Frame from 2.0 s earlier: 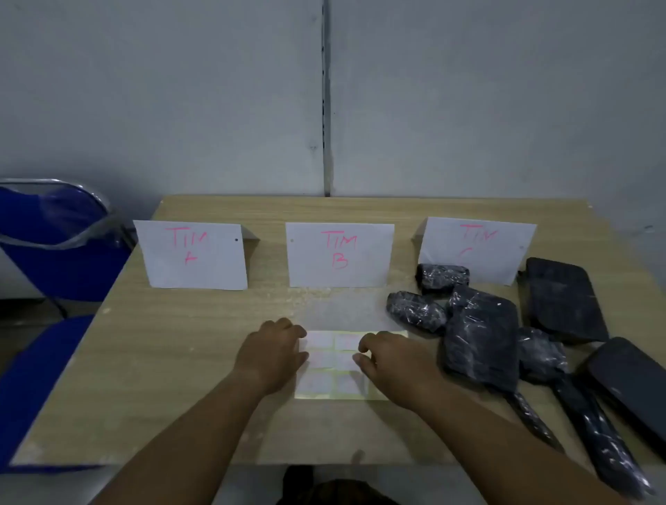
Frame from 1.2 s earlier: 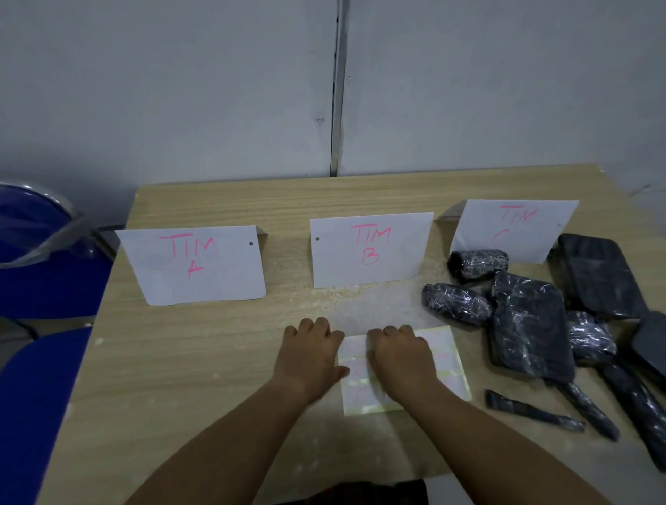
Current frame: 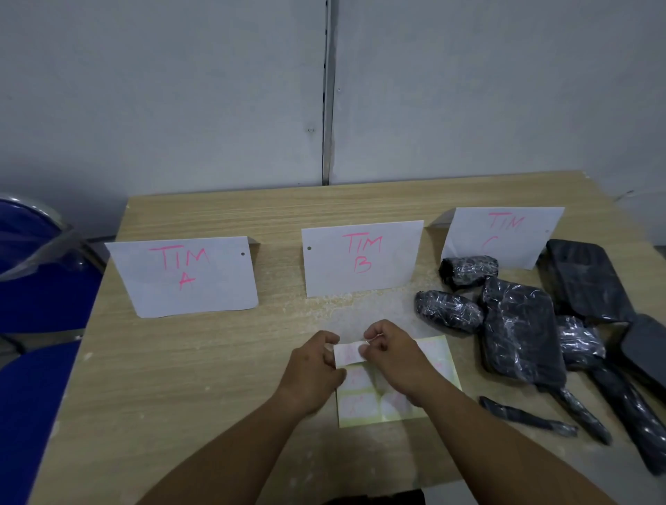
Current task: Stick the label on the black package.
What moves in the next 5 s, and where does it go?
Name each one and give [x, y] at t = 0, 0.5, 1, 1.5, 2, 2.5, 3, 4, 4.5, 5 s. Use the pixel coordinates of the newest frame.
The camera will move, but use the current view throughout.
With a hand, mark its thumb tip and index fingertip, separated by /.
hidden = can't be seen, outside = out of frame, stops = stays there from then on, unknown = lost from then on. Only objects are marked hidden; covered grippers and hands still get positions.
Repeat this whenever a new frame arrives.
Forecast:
white sticker label: [351, 354] [371, 340] [423, 355] [512, 346] [531, 330] [520, 327] [514, 331] [512, 324] stops
left hand: [342, 371]/[341, 341] [342, 364]/[334, 331] [410, 342]/[411, 348] [498, 332]/[498, 338] [527, 311]/[526, 312] [533, 306]/[529, 308] [524, 311]/[518, 308] [454, 311]/[450, 310] [346, 385]/[342, 372] [372, 368]/[371, 324]
right hand: [361, 344]/[364, 340] [385, 338]/[385, 330] [436, 353]/[438, 352] [530, 345]/[533, 352] [547, 334]/[548, 348] [527, 342]/[537, 361] [525, 338]/[532, 353] [489, 350]/[492, 363] [395, 370]/[401, 370] [398, 357]/[399, 332]

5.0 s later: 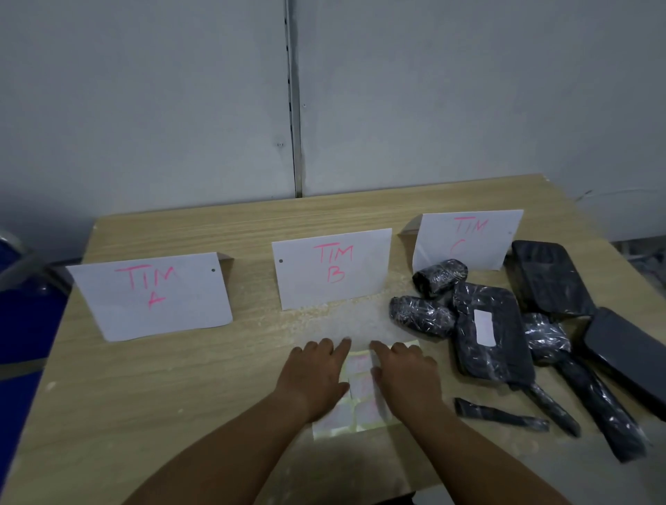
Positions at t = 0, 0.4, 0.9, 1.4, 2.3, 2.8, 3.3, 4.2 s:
white sticker label: [359, 362] [363, 365] [367, 367] [422, 356] [624, 291] [588, 269] [560, 267] [555, 273]
left hand: [348, 377]/[347, 333] [354, 360]/[346, 342] [359, 360]/[356, 359] [411, 353]/[399, 351] [601, 286]/[603, 290] [569, 265]/[562, 270] [544, 262]/[535, 266] [539, 275]/[533, 272]
right hand: [374, 364]/[374, 339] [379, 387]/[386, 369] [375, 358]/[382, 354] [424, 358]/[424, 349] [631, 295]/[627, 287] [595, 268]/[597, 273] [575, 262]/[568, 265] [558, 274]/[573, 270]

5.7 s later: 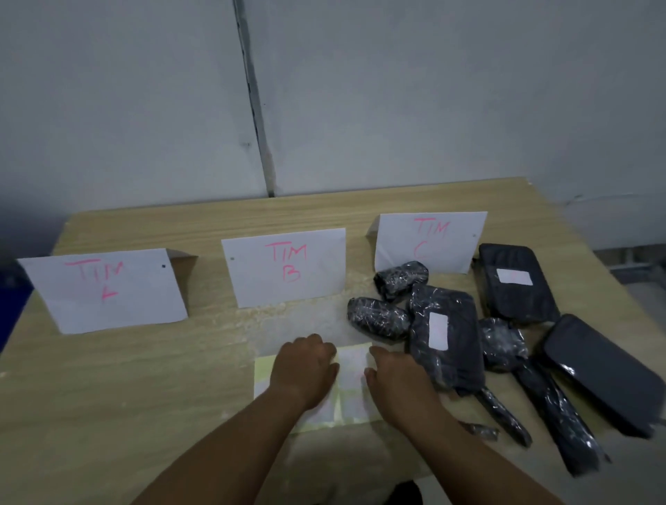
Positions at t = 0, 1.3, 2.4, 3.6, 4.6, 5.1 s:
white sticker label: [354, 357] [343, 368] [539, 354] [616, 371] [598, 370] [613, 369]
left hand: [338, 358]/[330, 352] [325, 360]/[330, 347] [534, 341]/[518, 355] [615, 349]/[590, 358] [571, 367]/[572, 363] [598, 360]/[614, 333]
right hand: [366, 362]/[367, 346] [353, 361]/[361, 366] [555, 357]/[555, 361] [641, 369]/[646, 368] [620, 390]/[638, 397] [619, 385]/[630, 378]

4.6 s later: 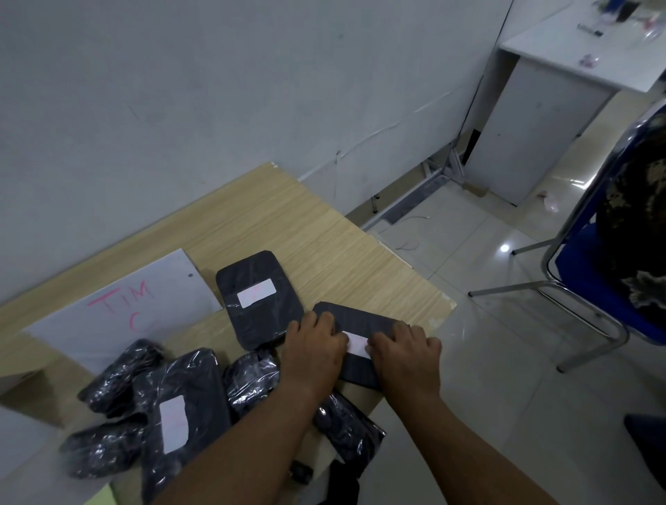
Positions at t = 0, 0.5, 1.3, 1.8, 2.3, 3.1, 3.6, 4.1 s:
white sticker label: hidden hidden outside outside outside outside outside [77, 475]
left hand: [335, 356]/[330, 355] [335, 351]/[340, 313] outside outside outside outside outside [79, 458]/[65, 415]
right hand: [376, 354]/[386, 356] [366, 357]/[375, 342] outside outside outside outside outside [103, 456]/[117, 465]

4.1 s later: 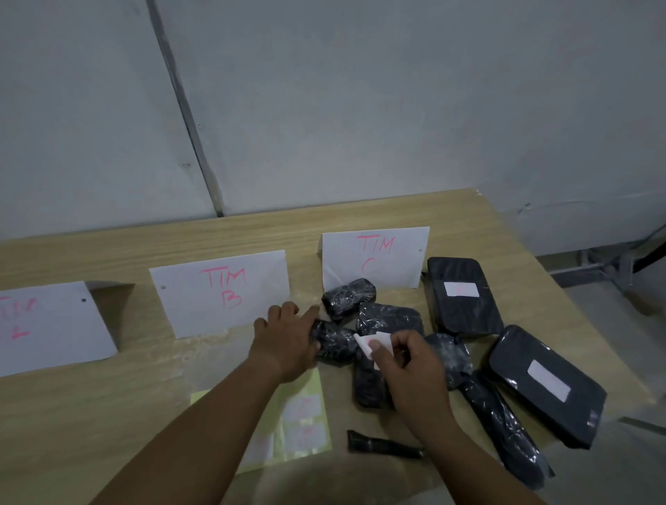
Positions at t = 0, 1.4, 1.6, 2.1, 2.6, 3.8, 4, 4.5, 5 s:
white sticker label: [374, 345] [276, 357] [271, 358] [266, 358] [261, 359] [259, 370] [258, 368] [250, 366] [266, 362]
small oval black wrapped package: [329, 342] [265, 367] [261, 374] [260, 369] [257, 369] [257, 372] [255, 372] [246, 370] [263, 366]
large flat black package in crinkled wrap: [390, 352] [390, 352] [390, 352] [390, 352] [390, 352] [390, 352] [330, 356] [362, 356] [363, 357]
left hand: [318, 338]/[314, 304] [246, 330]/[262, 350] [257, 350]/[257, 353] [251, 363]/[258, 349] [255, 362]/[255, 346] [253, 374]/[249, 354] [252, 372]/[249, 353] [243, 369]/[240, 351] [255, 369]/[256, 349]
right hand: [373, 343]/[384, 355] [269, 364]/[290, 359] [257, 366]/[280, 365] [255, 367]/[275, 360] [253, 363]/[270, 366] [289, 352]/[301, 370] [291, 378]/[296, 359] [322, 397]/[331, 363] [302, 337]/[288, 352]

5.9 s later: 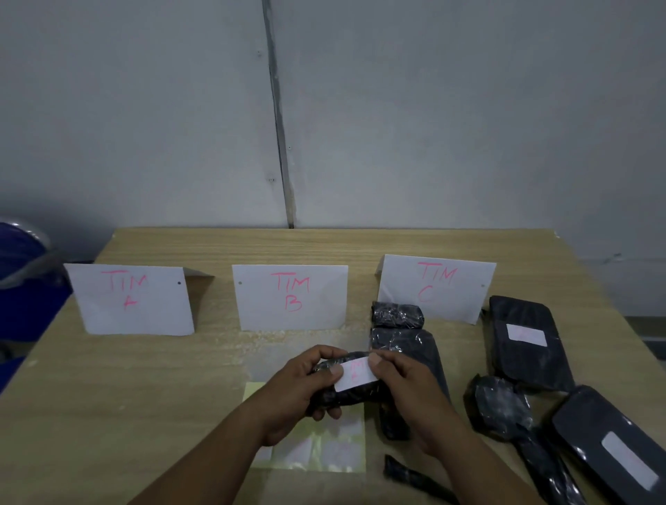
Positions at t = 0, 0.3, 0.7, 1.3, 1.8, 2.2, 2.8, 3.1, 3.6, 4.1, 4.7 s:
yellow label backing sheet: [303, 427] [303, 427] [303, 427] [303, 427] [303, 425] [304, 425] [304, 425] [303, 426] [299, 441] [292, 450] [280, 440]
white sticker label: [355, 374] [346, 360] [326, 345] [322, 350] stops
small oval black wrapped package: [349, 380] [337, 366] [321, 350] stops
left hand: [341, 368]/[348, 362] [341, 364]/[320, 353] [319, 346]/[305, 344] [286, 433]/[291, 426] [289, 414]/[303, 397] [289, 412]/[307, 395] [316, 417]/[310, 376] [317, 417]/[317, 381] [332, 420]/[326, 376] [318, 392]/[319, 393] [290, 375]/[304, 383]
right hand: [373, 356]/[364, 356] [404, 348]/[404, 338] [397, 402]/[397, 396] [339, 433]/[354, 396] [338, 423]/[352, 408] [331, 431]/[325, 411] [335, 459]/[333, 449] [347, 488]/[348, 446] [331, 491]/[341, 452] [325, 424]/[344, 401] [295, 400]/[319, 378]

